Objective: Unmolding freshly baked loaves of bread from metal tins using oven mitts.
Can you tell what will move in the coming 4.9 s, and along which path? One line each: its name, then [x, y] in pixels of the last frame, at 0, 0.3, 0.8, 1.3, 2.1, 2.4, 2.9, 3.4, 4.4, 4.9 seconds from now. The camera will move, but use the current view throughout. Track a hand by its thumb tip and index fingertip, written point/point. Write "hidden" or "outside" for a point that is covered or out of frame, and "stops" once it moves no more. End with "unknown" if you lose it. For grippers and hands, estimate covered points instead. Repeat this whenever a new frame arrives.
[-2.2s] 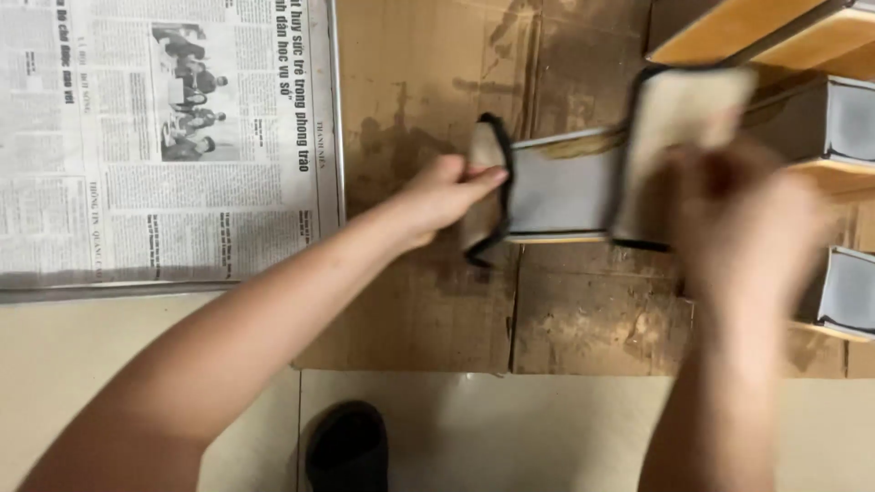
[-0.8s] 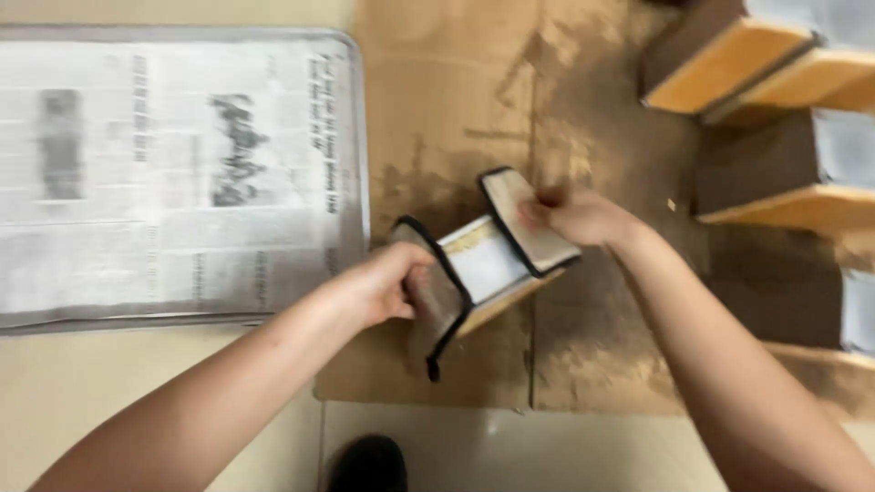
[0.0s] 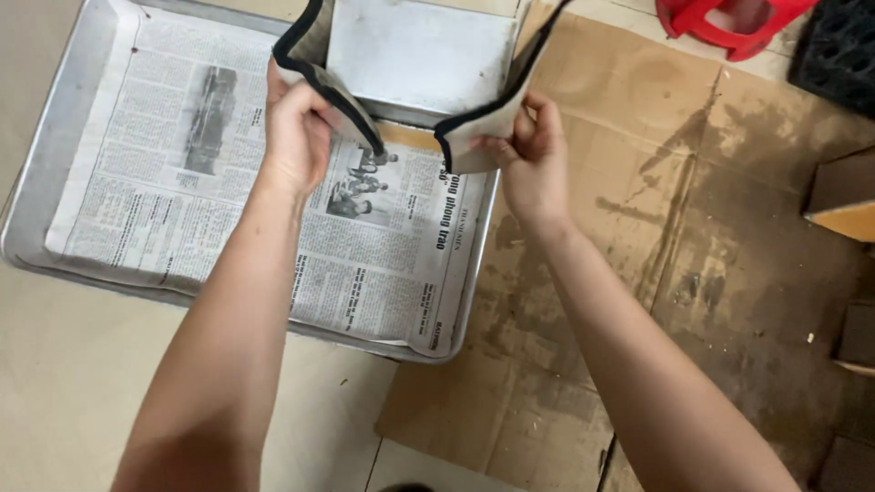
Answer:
beige pot holder with black trim: [317, 75] [325, 71] [495, 112] [569, 281] [543, 257] [582, 334] [659, 420] outside [686, 360] [671, 368]
beige pot holder with black trim: [499, 109] [518, 113] [707, 125] [792, 321] outside outside outside outside outside outside
metal loaf tin: [421, 57] [430, 64] [582, 145] [680, 347] [797, 460] outside outside outside outside outside
metal loaf tin: outside outside outside outside outside outside outside outside outside [753, 398]
golden bread loaf: [407, 135] [416, 130] [430, 84] stops
golden bread loaf: outside outside outside outside outside outside outside outside outside [786, 460]
left hand: [319, 99]/[309, 48] [321, 90]/[315, 50] [500, 128]/[484, 113] [558, 263]/[568, 264] [531, 255]/[526, 258] [582, 329]/[575, 315] [668, 398]/[645, 392] outside [706, 361]/[699, 334] [690, 354]/[674, 336]
right hand: [491, 136]/[508, 93] [501, 144]/[518, 112] [719, 146]/[727, 146] [805, 337]/[806, 337] outside outside outside outside outside outside

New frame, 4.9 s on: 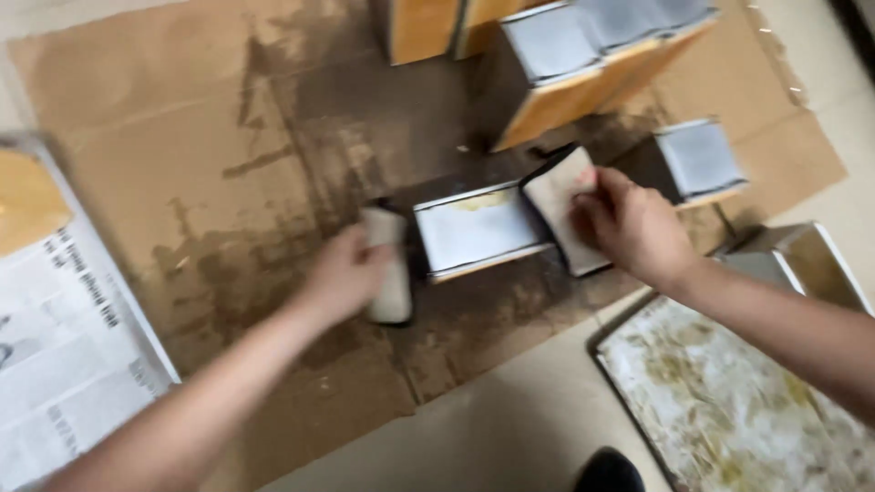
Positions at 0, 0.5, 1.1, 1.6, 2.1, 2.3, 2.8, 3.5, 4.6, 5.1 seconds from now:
beige pot holder with black trim: [388, 262] [320, 165] [267, 252] [251, 252] [232, 325] [268, 364] [116, 261] [233, 269] outside outside
beige pot holder with black trim: [567, 208] [468, 140] [379, 209] [315, 208] [364, 156] [356, 180] [357, 159] [368, 236] [71, 282] [102, 295]
metal loaf tin: [479, 230] [397, 151] [334, 229] [369, 140] [347, 226] [319, 278] [280, 198] [323, 259] outside outside
golden bread loaf: [489, 268] [407, 207] [347, 267] hidden hidden hidden hidden hidden hidden hidden
left hand: [383, 243]/[380, 234] [329, 170]/[318, 173] [275, 235]/[261, 244] [240, 241]/[253, 247] [220, 317]/[239, 324] [257, 358]/[270, 358] [135, 271]/[145, 266] [244, 254]/[231, 254] outside outside
right hand: [586, 198]/[594, 182] [462, 123]/[477, 133] [367, 192]/[393, 204] [346, 203]/[355, 193] [357, 130]/[372, 131] [349, 168]/[371, 184] [320, 144]/[340, 136] [357, 219]/[388, 222] [89, 308]/[75, 266] [127, 319]/[114, 288]

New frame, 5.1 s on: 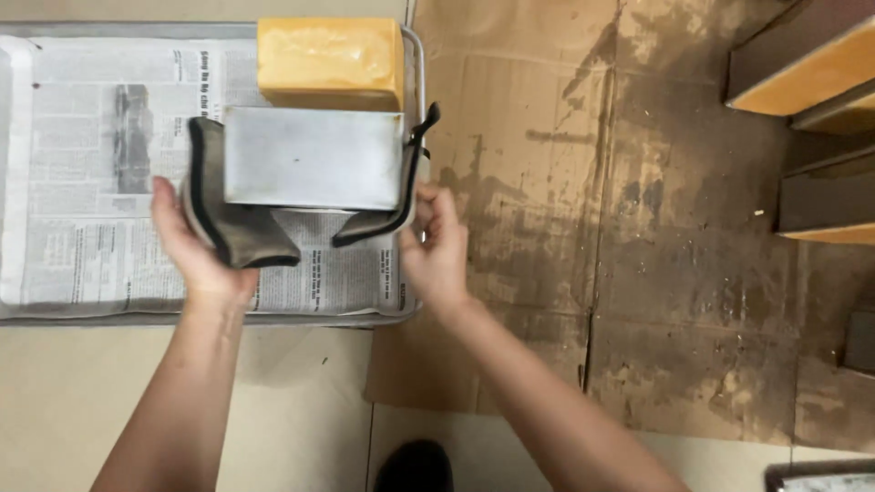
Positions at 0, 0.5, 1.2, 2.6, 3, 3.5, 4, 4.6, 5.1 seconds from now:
beige pot holder with black trim: [230, 205] [222, 232] [186, 235] [526, 232] [523, 234] [516, 230] [614, 360] outside [694, 324]
beige pot holder with black trim: [394, 202] [390, 214] [345, 199] [678, 314] [669, 314] [666, 254] outside outside outside
metal loaf tin: [314, 159] [303, 171] [244, 167] [680, 249] [680, 250] [634, 260] outside outside outside
metal loaf tin: [860, 342] [860, 342] [860, 342] [860, 342] [860, 342] [860, 342] [860, 342] outside [810, 284]
golden bread loaf: hidden hidden hidden hidden hidden outside outside outside [796, 327]
left hand: [150, 192]/[215, 152] [134, 201]/[196, 164] [106, 191]/[175, 143] [528, 237]/[515, 206] [524, 241]/[514, 212] [516, 244]/[512, 221] [606, 350]/[607, 307] outside [702, 325]/[696, 299]
right hand: [398, 229]/[406, 201] [390, 229]/[408, 198] [366, 233]/[363, 178] [705, 335]/[687, 316] [696, 341]/[681, 305] [667, 298]/[655, 268] outside outside outside

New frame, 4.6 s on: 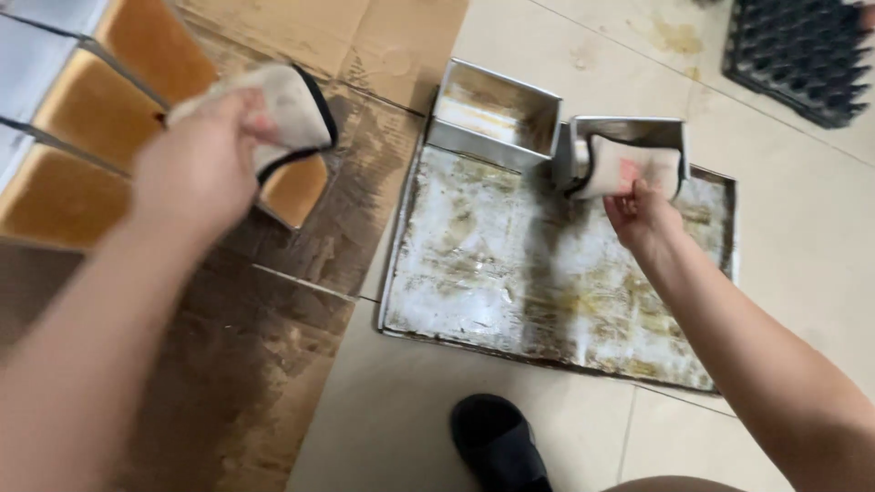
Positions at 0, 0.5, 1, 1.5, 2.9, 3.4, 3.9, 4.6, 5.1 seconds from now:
beige pot holder with black trim: [267, 120] [197, 427] [9, 443] outside outside outside outside outside outside
beige pot holder with black trim: [626, 169] [381, 207] [109, 299] [206, 372] [132, 400] [196, 440] outside outside outside
metal loaf tin: [622, 144] [638, 185] stops
metal loaf tin: [290, 189] [217, 278] [83, 369] [203, 426] [193, 482] [205, 490] outside outside outside
golden bread loaf: [294, 191] [265, 299] [162, 398] [251, 444] [243, 485] outside outside outside hidden
left hand: [239, 130]/[246, 92] [190, 431]/[179, 406] [0, 444]/[31, 422] [150, 480]/[169, 480] outside outside outside outside outside
right hand: [641, 180]/[633, 183] [392, 188]/[393, 184] [109, 291]/[135, 271] [195, 376]/[219, 366] [115, 393]/[137, 383] [166, 457]/[214, 431] outside outside outside

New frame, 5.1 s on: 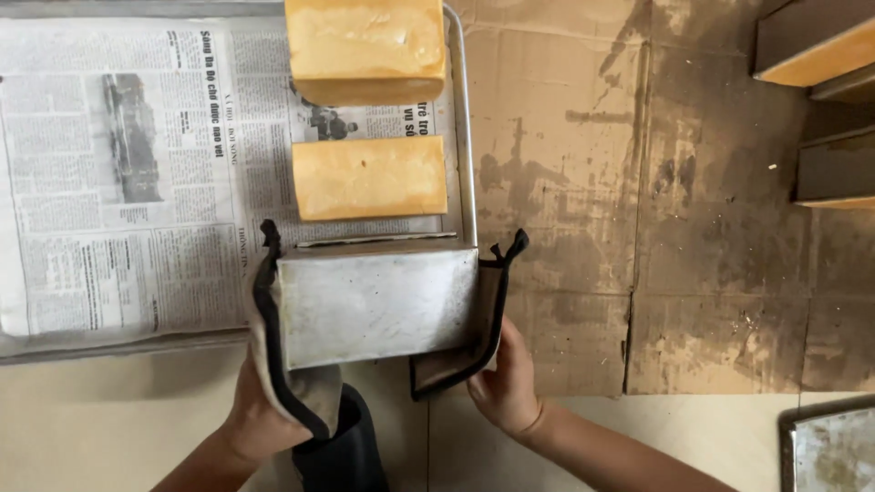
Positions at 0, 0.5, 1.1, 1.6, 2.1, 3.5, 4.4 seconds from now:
beige pot holder with black trim: [280, 342] [333, 330] [672, 129] [601, 143] [710, 206] [802, 347] outside
beige pot holder with black trim: [472, 335] [576, 307] [816, 295] [640, 282] outside outside outside
metal loaf tin: [379, 303] [448, 271] [686, 267] [677, 280] outside outside outside
left hand: [325, 368]/[326, 350] [374, 369]/[320, 277] [665, 112]/[649, 127] [598, 127]/[594, 138] [706, 208]/[706, 194] [800, 349]/[795, 342] outside
right hand: [468, 354]/[489, 313] [551, 343]/[587, 319] outside [635, 322]/[637, 302] outside outside outside

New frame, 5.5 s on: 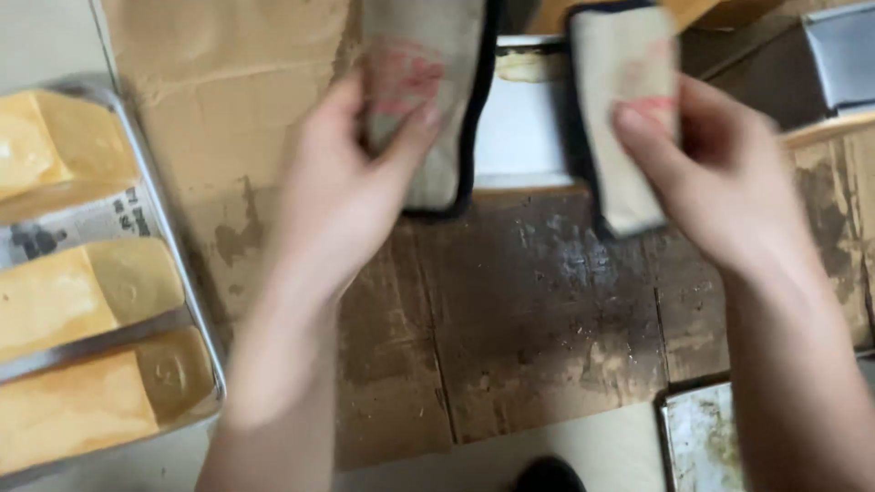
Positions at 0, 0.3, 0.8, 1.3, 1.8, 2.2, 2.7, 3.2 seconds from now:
beige pot holder with black trim: [427, 98] [403, 183] [443, 216] [163, 340] outside outside outside outside
beige pot holder with black trim: [625, 116] [527, 175] [567, 201] [419, 335] outside outside outside outside
metal loaf tin: [526, 116] [467, 199] [510, 229] [295, 350] outside outside outside [10, 124]
golden bread loaf: [502, 236] [458, 248] [512, 275] [283, 456] outside outside outside outside
left hand: [437, 133]/[419, 104] [409, 195]/[395, 194] [453, 208]/[434, 201] [164, 334]/[145, 346] outside outside outside outside
right hand: [605, 129]/[611, 120] [517, 176]/[530, 187] [557, 177]/[560, 183] [393, 333]/[439, 312] outside outside outside outside

